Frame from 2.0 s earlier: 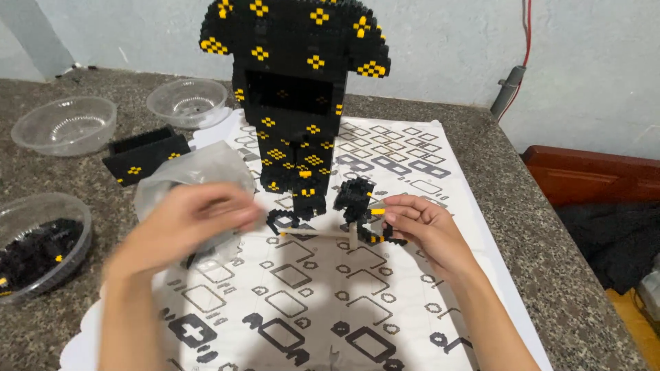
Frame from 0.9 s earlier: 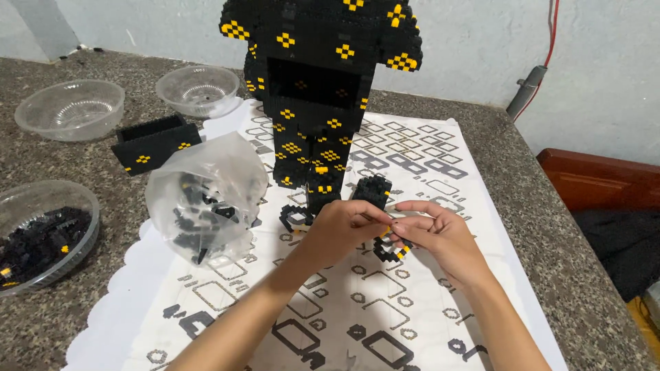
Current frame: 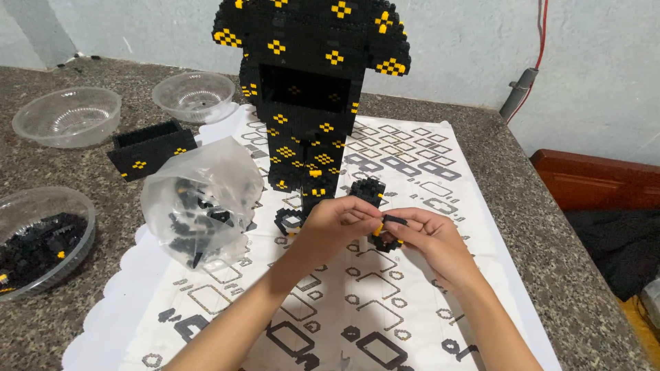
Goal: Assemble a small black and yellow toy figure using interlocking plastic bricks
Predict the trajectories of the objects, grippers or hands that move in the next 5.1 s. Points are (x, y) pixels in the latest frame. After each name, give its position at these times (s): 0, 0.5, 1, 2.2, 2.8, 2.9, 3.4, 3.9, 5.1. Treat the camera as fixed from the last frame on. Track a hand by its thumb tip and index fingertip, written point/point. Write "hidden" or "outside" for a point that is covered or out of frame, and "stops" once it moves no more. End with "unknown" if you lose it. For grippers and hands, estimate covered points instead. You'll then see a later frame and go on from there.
black and yellow brick ring (first): (388, 230) (388, 233) (389, 232) (391, 231) (396, 224) stops
left hand: (379, 223)/(379, 215) (375, 223)/(379, 213) (378, 220)/(379, 212) (381, 223)/(382, 215) (347, 244)/(350, 241) (337, 243)/(343, 244) (210, 219)/(216, 220) (204, 193)/(214, 186) (195, 191)/(199, 185)
right hand: (391, 227)/(385, 216) (392, 232)/(387, 211) (390, 231)/(387, 214) (392, 231)/(389, 213) (397, 224)/(394, 206) stops

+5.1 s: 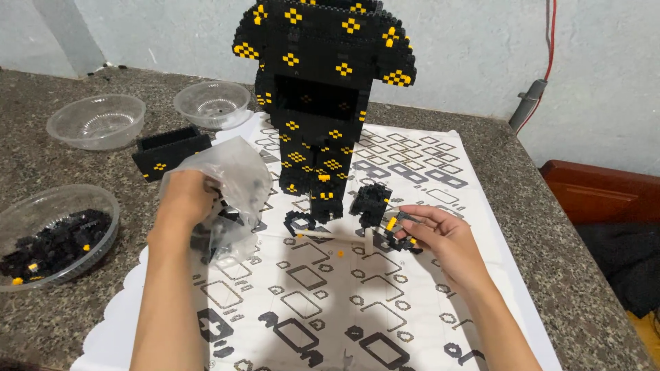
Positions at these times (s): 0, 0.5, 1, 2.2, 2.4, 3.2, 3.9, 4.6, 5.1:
black and yellow brick ring (first): (401, 227) (399, 227) (399, 226) (398, 228) (397, 228) (399, 227) (393, 233) (390, 236) (388, 239)
left hand: (210, 192)/(214, 187) (199, 208)/(207, 203) (202, 216)/(221, 212) (238, 195)/(241, 191) (244, 191)/(246, 190) (214, 210)/(219, 204) (344, 195)/(348, 199) (375, 222)/(380, 214) (376, 226)/(377, 219)
right hand: (404, 225)/(402, 210) (404, 227)/(401, 210) (403, 227)/(401, 212) (403, 228)/(400, 213) (403, 229)/(399, 212) (403, 227)/(400, 211) (396, 233)/(392, 214) (392, 236)/(391, 216) (391, 238)/(389, 219)

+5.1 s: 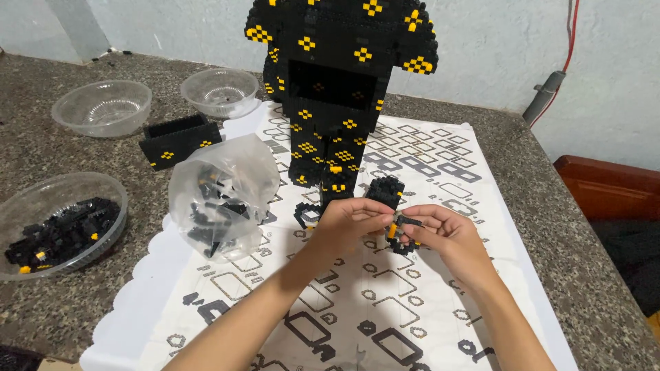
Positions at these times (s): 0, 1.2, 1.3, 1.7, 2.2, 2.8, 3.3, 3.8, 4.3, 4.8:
left hand: (391, 220)/(391, 213) (395, 223)/(393, 214) (395, 223)/(393, 216) (395, 222)/(392, 216) (392, 224)/(392, 217) (391, 225)/(392, 221) (392, 225)/(392, 219) (390, 227)/(392, 222) (395, 233)/(393, 209) (397, 226)/(394, 207)

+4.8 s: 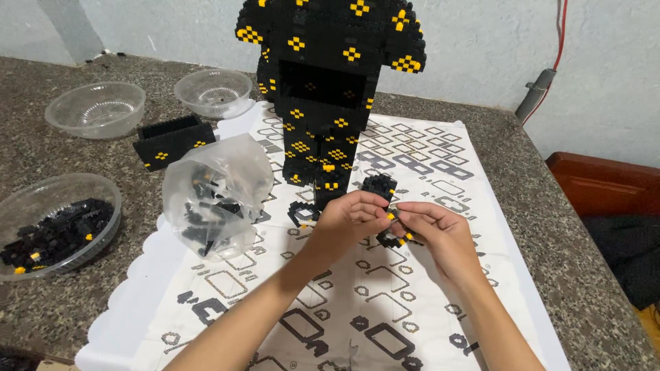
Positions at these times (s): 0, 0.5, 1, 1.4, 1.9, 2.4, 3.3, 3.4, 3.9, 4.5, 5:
black and yellow brick ring (first): (392, 218) (394, 219) (392, 223) (394, 264) (393, 262) (394, 263) (404, 262) (402, 254) (389, 272) stops
small white plastic hammer: hidden hidden hidden (370, 231) (381, 226) (389, 240) (372, 206) (373, 206) (392, 226) (389, 249) (387, 257)
left hand: (388, 223)/(386, 204) (389, 221)/(386, 207) (386, 226)/(385, 213) (359, 228)/(359, 228) (374, 229)/(378, 235) (388, 239)/(383, 248) (367, 209)/(371, 202) (368, 210)/(373, 203) (383, 224)/(390, 225) (385, 254)/(387, 247) (377, 265)/(382, 254)
right hand: (400, 217)/(395, 207) (402, 216)/(397, 205) (399, 223)/(394, 210) (393, 250)/(387, 242) (394, 282)/(390, 247) (394, 282)/(388, 248) (401, 259)/(400, 251) (408, 248)/(404, 245) (400, 292)/(394, 252) (394, 292)/(387, 241) (396, 292)/(384, 244)

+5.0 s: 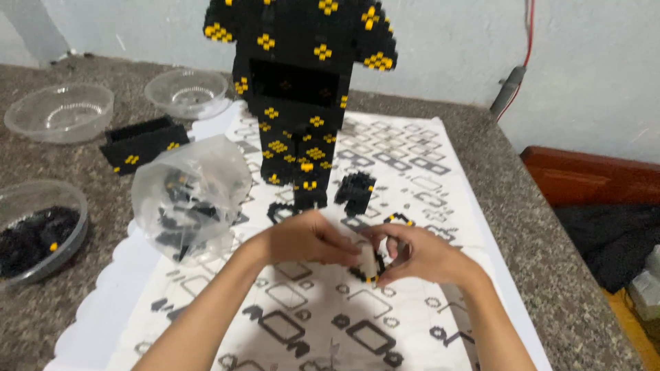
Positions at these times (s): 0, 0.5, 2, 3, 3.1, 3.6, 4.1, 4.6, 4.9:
black and yellow brick ring (first): (367, 267) (373, 257) (390, 217) (375, 226) (375, 225) (372, 230) (367, 238) stops
black and yellow brick ring (second): (282, 213) (282, 213) (282, 213) (282, 213) (282, 213) (282, 213) (283, 214) (275, 213) (286, 170)
small white plastic hammer: (361, 255) (360, 214) (354, 244) (354, 244) (354, 244) (350, 251) (332, 255) stops
left hand: (354, 262)/(360, 252) (355, 218)/(361, 217) (332, 203)/(324, 163) (350, 214)/(352, 215) (362, 242)/(358, 235) (348, 249)/(345, 246) (277, 202)/(281, 189) (273, 222)/(274, 201) (284, 180)/(282, 148)
right hand: (375, 289)/(362, 241) (381, 277)/(370, 235) (396, 236)/(402, 210) (384, 243)/(383, 210) (385, 241)/(386, 209) (384, 245)/(380, 213) (376, 255)/(374, 221) (377, 256)/(376, 218) (361, 217)/(387, 179)

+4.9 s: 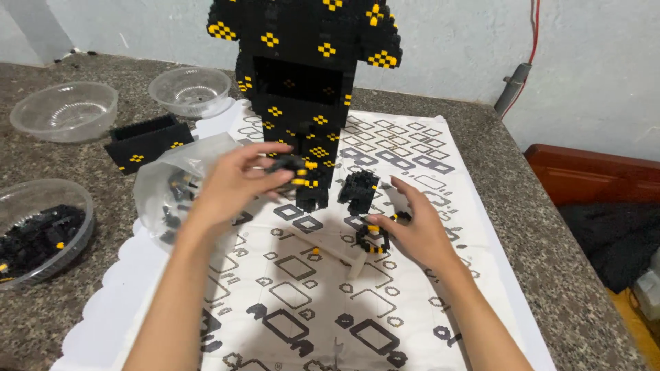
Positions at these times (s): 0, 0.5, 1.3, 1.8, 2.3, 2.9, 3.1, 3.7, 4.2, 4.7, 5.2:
black and yellow brick ring (second): (291, 170) (338, 189) (344, 192) (352, 198) (360, 225) (369, 217) (358, 195) (369, 221) stops
small chunky black brick assembly: (359, 192) (362, 196) (364, 235) (328, 250) (369, 249) (376, 235) (376, 227) (376, 236) stops
left hand: (289, 180)/(287, 148) (341, 212)/(341, 170) (348, 217)/(346, 176) (353, 221)/(353, 177) (360, 253)/(365, 210) (366, 242)/(371, 200) (357, 219)/(357, 182) (368, 245)/(371, 210) stops
right hand: (366, 217)/(392, 179) (354, 221)/(375, 181) (378, 265)/(364, 202) (344, 270)/(330, 226) (381, 280)/(367, 233) (379, 267)/(369, 213) (379, 260)/(369, 208) (385, 262)/(369, 215) (390, 264)/(374, 214) stops

